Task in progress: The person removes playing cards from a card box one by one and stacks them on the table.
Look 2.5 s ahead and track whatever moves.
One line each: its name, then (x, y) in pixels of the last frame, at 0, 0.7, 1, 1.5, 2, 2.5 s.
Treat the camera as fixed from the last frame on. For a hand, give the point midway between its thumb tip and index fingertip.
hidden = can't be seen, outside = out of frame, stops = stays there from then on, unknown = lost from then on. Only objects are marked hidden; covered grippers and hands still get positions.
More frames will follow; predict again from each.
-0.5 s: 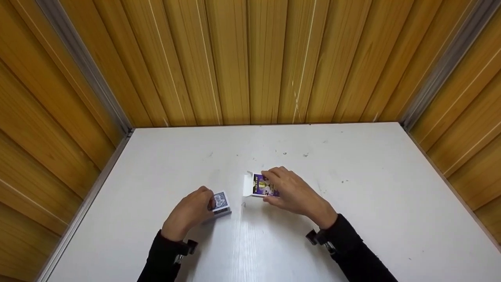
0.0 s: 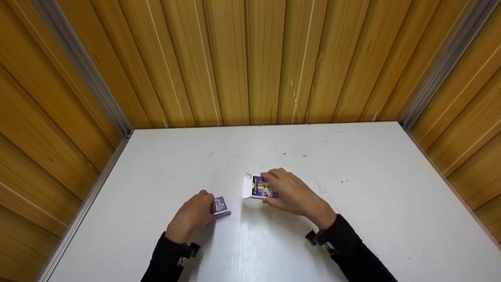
left hand: (215, 217) (218, 218) (218, 216) (216, 214) (215, 206) unknown

